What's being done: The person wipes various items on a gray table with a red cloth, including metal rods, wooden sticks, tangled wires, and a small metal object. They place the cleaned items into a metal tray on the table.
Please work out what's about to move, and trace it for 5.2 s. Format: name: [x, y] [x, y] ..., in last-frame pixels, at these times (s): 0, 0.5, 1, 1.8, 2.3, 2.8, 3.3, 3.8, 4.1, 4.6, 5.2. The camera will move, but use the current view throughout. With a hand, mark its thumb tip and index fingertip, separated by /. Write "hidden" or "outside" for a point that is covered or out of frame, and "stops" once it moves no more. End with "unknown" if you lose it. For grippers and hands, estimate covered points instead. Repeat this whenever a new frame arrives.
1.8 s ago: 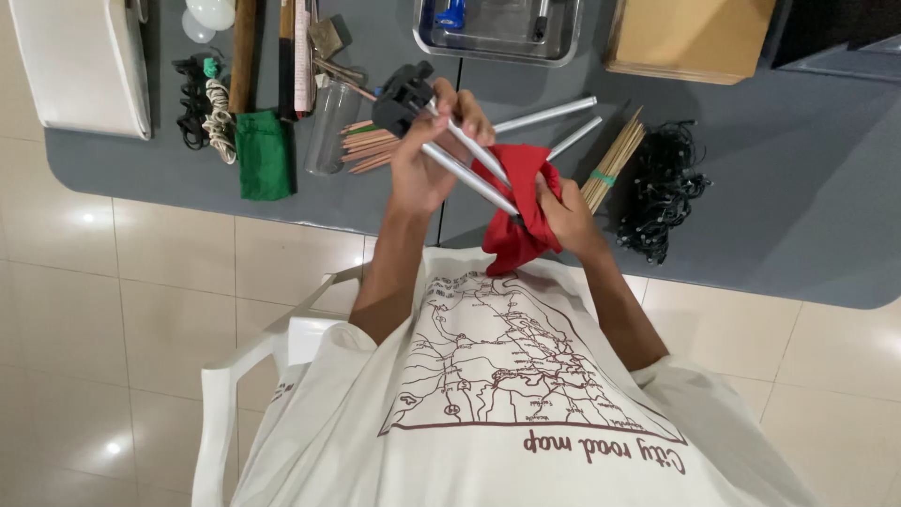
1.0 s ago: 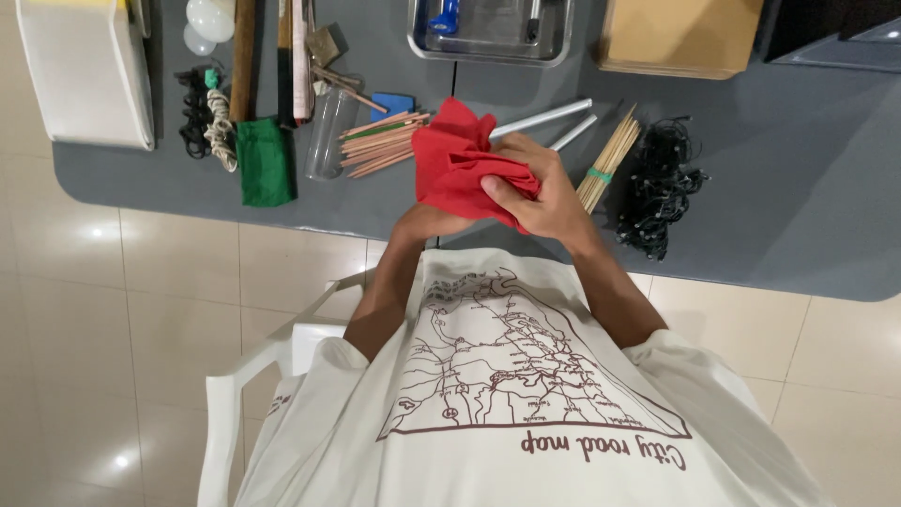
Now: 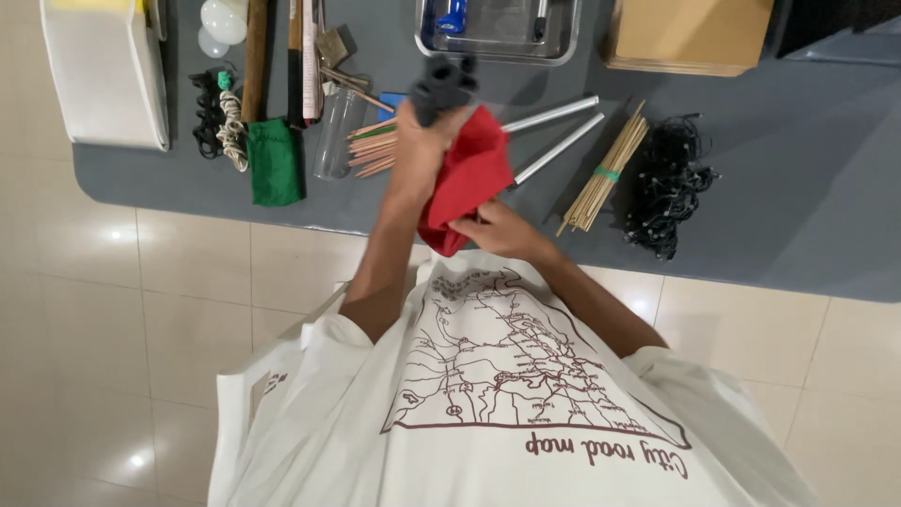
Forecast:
red cloth: [467, 176] [489, 181] [520, 157] [547, 176] [583, 100] [631, 119] [625, 115] [624, 137] [609, 138] [551, 123] [554, 117]
small silver and black tripod: [443, 101] [375, 131] [375, 67] outside outside outside outside outside outside stops
left hand: [465, 110]/[458, 96] [291, 73]/[321, 72] [454, 107]/[427, 91] outside outside outside outside [535, 54]/[515, 34] [535, 104]/[510, 69] [533, 95]/[512, 60] [539, 58]/[517, 28]
right hand: [458, 217]/[449, 192] [485, 209]/[488, 199] [519, 197]/[516, 182] [536, 168]/[544, 133] [578, 84]/[588, 65] [643, 96]/[649, 86] [629, 97]/[639, 85] [629, 118]/[645, 103] [613, 120]/[622, 105] [542, 116]/[559, 57] [549, 114]/[555, 59]

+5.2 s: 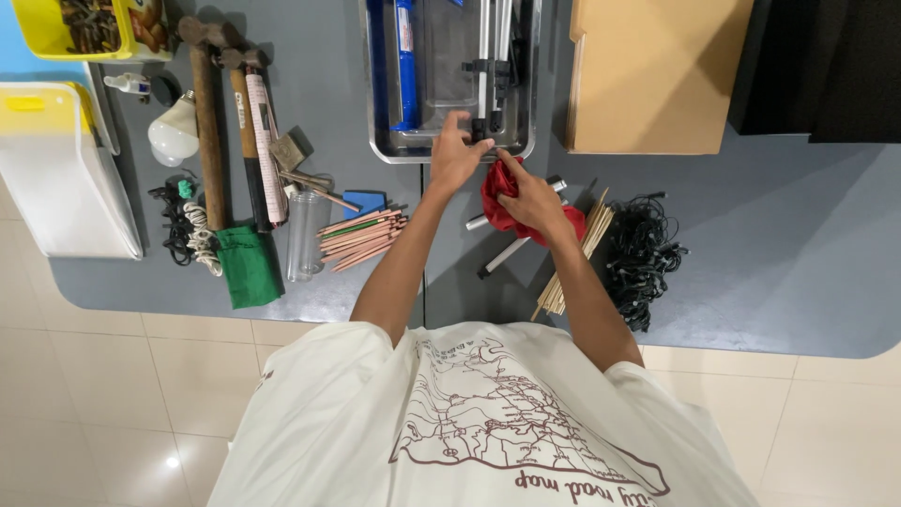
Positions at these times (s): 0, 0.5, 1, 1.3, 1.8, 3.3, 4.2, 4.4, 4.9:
red cloth: [507, 201] [507, 198] [506, 196] [506, 196] [502, 200] [532, 204] [516, 294] [512, 314] [507, 298]
small silver and black tripod: [491, 39] [488, 36] [489, 30] [504, 33] [503, 39] [518, 84] stops
plain silver tube: [515, 204] [515, 204] [515, 204] [515, 204] [515, 204] [522, 248] [468, 214] [440, 222] [466, 202]
left hand: [490, 143]/[466, 114] [488, 135]/[468, 110] [481, 120]/[470, 111] [483, 122]/[477, 112] [491, 126]/[482, 120] [518, 246]/[524, 241] [446, 199]/[470, 196] [404, 196]/[429, 193] [455, 211]/[483, 197]
right hand: [501, 199]/[503, 147] [501, 200]/[504, 145] [502, 199]/[505, 143] [501, 200]/[505, 144] [497, 200]/[506, 144] [539, 186]/[547, 171] [506, 269]/[504, 262] [494, 301]/[496, 288] [496, 289]/[496, 274]

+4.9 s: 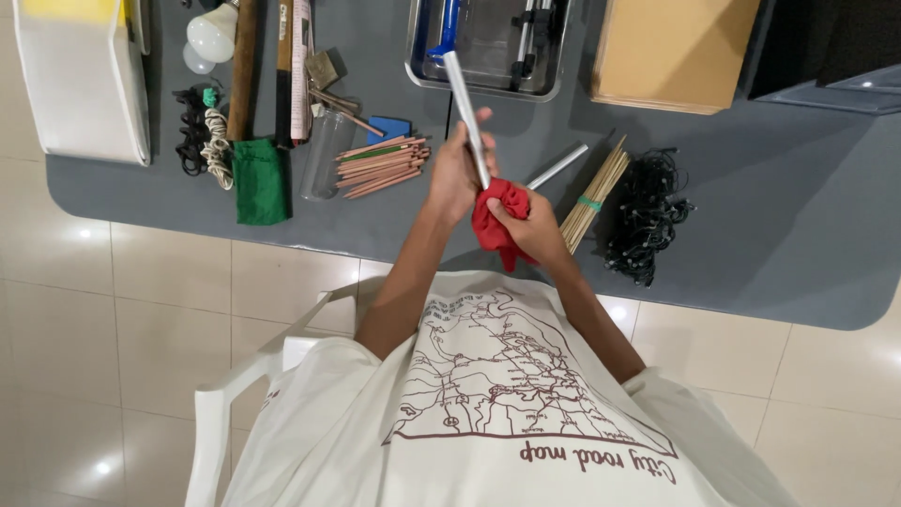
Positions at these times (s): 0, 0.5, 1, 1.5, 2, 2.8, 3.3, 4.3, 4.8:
red cloth: [500, 221] [510, 228] [527, 214] [527, 212] [524, 240] [566, 182] [560, 167] [467, 221] [443, 249]
plain silver tube: [467, 120] [484, 80] [501, 22] [502, 12] [503, 52] stops
silver tube with black tip: [549, 173] [549, 173] [549, 173] [549, 173] [549, 173] [540, 217] [517, 214] [401, 177] [387, 208]
left hand: [457, 123]/[485, 114] [479, 101]/[481, 74] [495, 67]/[480, 38] [495, 67]/[485, 45] [528, 176]/[526, 166] [533, 226]/[534, 224] [527, 221]/[533, 213] [436, 162]/[452, 164] [394, 184]/[402, 178]
right hand: [490, 208]/[490, 198] [497, 211]/[505, 205] [517, 194]/[526, 184] [517, 195]/[526, 187] [513, 227]/[522, 216] [580, 163]/[578, 158] [575, 146]/[584, 136] [464, 192]/[461, 198] [438, 240]/[440, 230]

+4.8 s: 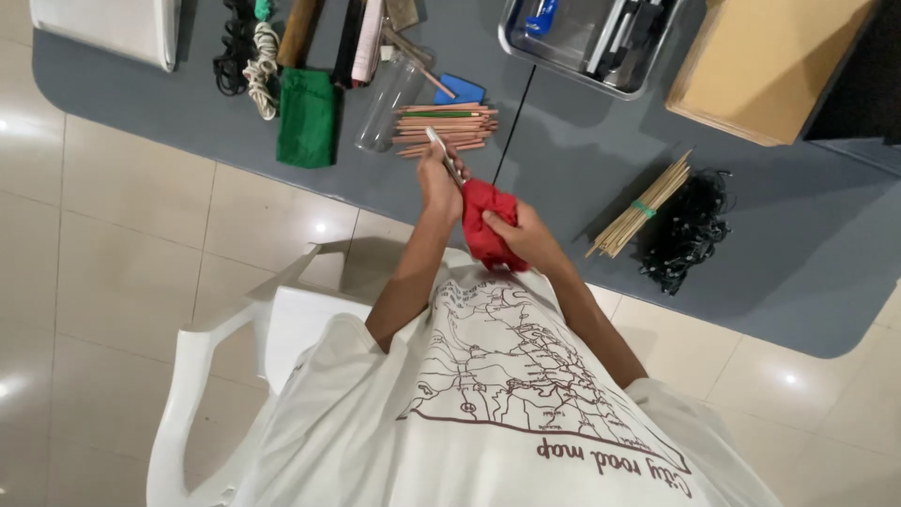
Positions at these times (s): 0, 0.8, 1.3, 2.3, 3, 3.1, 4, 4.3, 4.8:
red cloth: [489, 225] [541, 211] [538, 200] [596, 197] [554, 195] [574, 167] [604, 165] [689, 226] [644, 235]
silver tube with black tip: [455, 172] [502, 168] [501, 161] [543, 130] [622, 92] [650, 68] [690, 44] stops
bundle of wooden skewers: [642, 208] [642, 208] [642, 208] [642, 208] [642, 208] [642, 208] [642, 208] [642, 208] [776, 221]
left hand: [437, 148]/[447, 144] [441, 118]/[461, 125] [444, 107]/[461, 117] [512, 171]/[517, 180] [541, 164]/[543, 154] [532, 165]/[535, 158] [516, 151]/[521, 150] [519, 156]/[523, 157] [564, 170]/[562, 164]
right hand: [488, 215]/[486, 205] [569, 187]/[553, 185] [543, 186]/[546, 174] [618, 179]/[617, 173] [568, 158]/[561, 161] [593, 130]/[587, 134] [624, 135]/[635, 139] [682, 217]/[718, 230] [634, 226]/[684, 234]

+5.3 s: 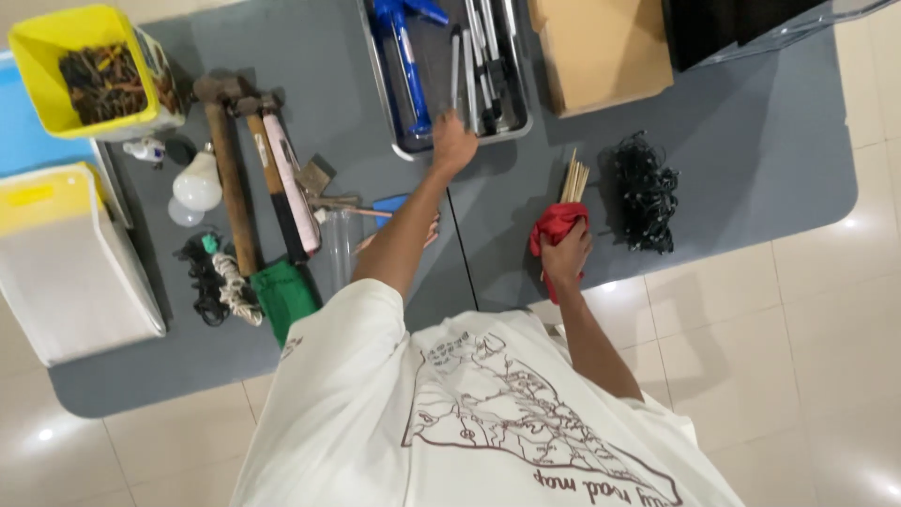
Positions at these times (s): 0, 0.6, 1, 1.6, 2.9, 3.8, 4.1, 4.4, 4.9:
red cloth: [558, 232] [557, 238] [535, 243] [534, 252] [512, 189] [426, 212] [427, 260] [437, 293] [421, 277]
silver tube with black tip: [455, 77] [454, 99] stops
bundle of wooden skewers: [570, 197] [571, 201] [539, 205] [411, 209] [387, 310] [367, 273] [356, 287] [276, 379] [296, 341]
left hand: [470, 133]/[459, 112] [485, 154]/[481, 131] [515, 210]/[512, 207] [413, 153]/[411, 163] [440, 231]/[435, 242] [393, 202]/[399, 182] [397, 186]/[403, 175] [337, 219]/[356, 232] [375, 192]/[377, 193]
right hand: [543, 236]/[586, 218] [544, 236]/[585, 218] [527, 242]/[541, 220] [534, 250]/[537, 223] [543, 162]/[539, 134] [415, 211]/[411, 197] [407, 245]/[404, 229] [429, 256]/[407, 254] [406, 272]/[404, 240]

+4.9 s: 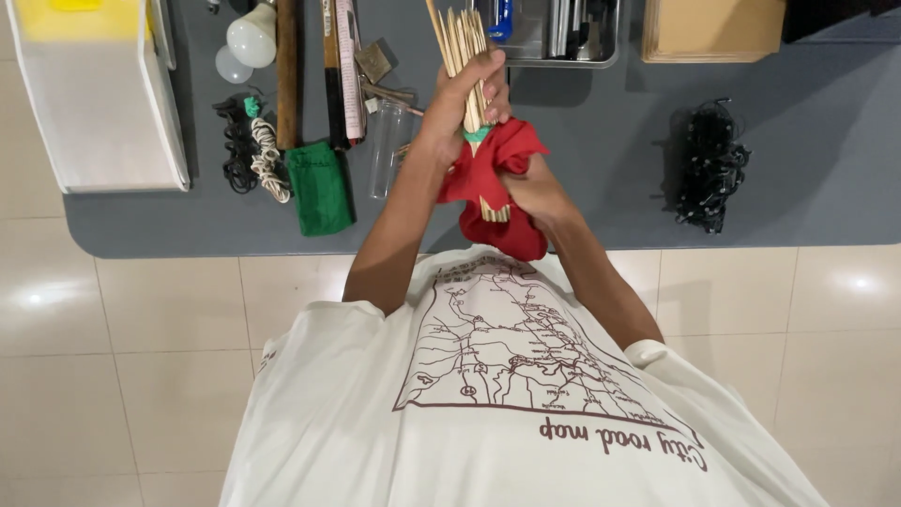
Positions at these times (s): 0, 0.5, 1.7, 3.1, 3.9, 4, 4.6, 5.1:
red cloth: [496, 183] [497, 179] [550, 117] [553, 197] [693, 169] [671, 166] [620, 153] [551, 148]
bundle of wooden skewers: [473, 120] [493, 84] outside outside stops
tangled black wire bundle: [708, 166] [708, 166] [708, 166] [708, 166] [665, 158] [660, 164] [606, 157] [515, 156]
left hand: [498, 58]/[496, 63] [471, 63]/[467, 65] [489, 135]/[485, 129] [465, 145]/[472, 148] [473, 156]/[477, 157] [476, 155]/[481, 155] [496, 166]/[493, 165] [496, 136]/[494, 130]
right hand: [483, 173]/[487, 141] [479, 197]/[487, 165] [546, 92]/[554, 73] [546, 184]/[560, 175] [680, 155]/[735, 150] [644, 160]/[696, 144] [602, 157]/[620, 136] [540, 130]/[523, 130]

